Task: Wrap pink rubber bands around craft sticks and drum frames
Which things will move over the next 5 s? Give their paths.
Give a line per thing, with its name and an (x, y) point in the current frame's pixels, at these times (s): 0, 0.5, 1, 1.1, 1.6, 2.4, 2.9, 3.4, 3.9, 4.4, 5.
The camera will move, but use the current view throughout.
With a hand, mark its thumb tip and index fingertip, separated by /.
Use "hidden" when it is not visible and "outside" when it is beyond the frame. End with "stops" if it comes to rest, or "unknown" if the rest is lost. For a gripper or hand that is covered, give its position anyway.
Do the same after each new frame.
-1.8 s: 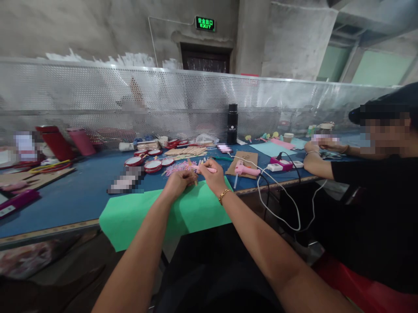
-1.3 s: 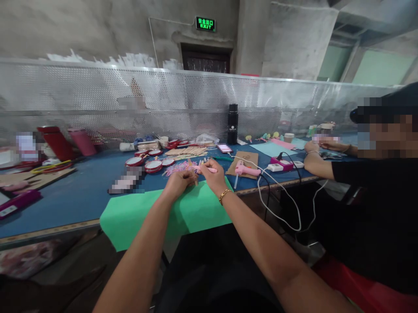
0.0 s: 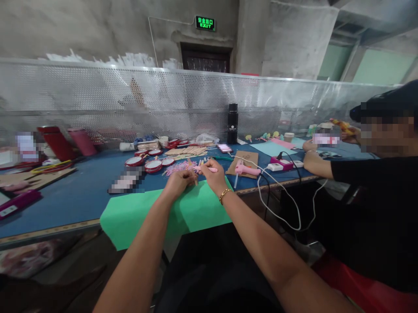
wooden craft stick: (193, 174) (193, 174) (193, 175) (193, 175) (193, 174) (189, 170) (189, 171) (180, 169) (175, 170) (174, 167) (176, 166)
pink marker: (211, 170) (211, 169) (209, 170) (211, 170) (210, 170) (209, 167) (207, 167) (220, 157) (208, 149) (202, 151) (196, 169)
left hand: (201, 178)/(196, 183) (201, 178)/(196, 183) (200, 178)/(196, 183) (200, 178)/(196, 183) (201, 178)/(195, 183) (197, 173)/(196, 177) (198, 175)/(196, 179) (187, 171)/(187, 169) (183, 173)/(182, 171) (182, 173)/(182, 172) (189, 169)/(183, 177)
right hand: (202, 166)/(203, 172) (203, 166)/(203, 172) (201, 167)/(203, 173) (203, 167)/(203, 172) (202, 167)/(203, 172) (200, 163)/(199, 164) (194, 170)/(198, 165) (213, 152)/(212, 153) (209, 156)/(205, 150) (204, 156)/(199, 152) (186, 179)/(187, 171)

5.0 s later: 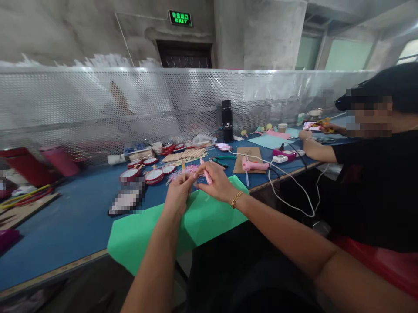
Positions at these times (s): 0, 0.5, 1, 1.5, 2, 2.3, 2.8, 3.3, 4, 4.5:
wooden craft stick: (184, 172) (176, 176) (178, 176) (182, 172) (185, 169) (174, 170) (179, 172) (179, 168) (192, 175) (201, 175)
pink marker: (206, 172) (205, 179) (204, 184) (205, 183) (205, 182) (211, 162) (211, 169) stops
thin pinkish-brown pen: (217, 164) (217, 164) (217, 164) (217, 164) (217, 164) (216, 164) (214, 163) (217, 145) (217, 162) (222, 173)
left hand: (199, 174)/(193, 182) (187, 170)/(182, 179) (191, 172)/(187, 178) (195, 171)/(191, 177) (194, 171)/(194, 172) (186, 170)/(188, 169) (188, 171)/(186, 177) (188, 170)/(190, 171) (204, 172)/(206, 178) (215, 182)/(209, 184)
right hand: (197, 185)/(197, 176) (206, 182)/(197, 178) (203, 184)/(198, 182) (204, 182)/(199, 182) (203, 182)/(197, 181) (209, 168)/(206, 161) (214, 163)/(217, 162) (214, 149)/(215, 145) (221, 151)/(215, 163) (213, 166)/(215, 169)

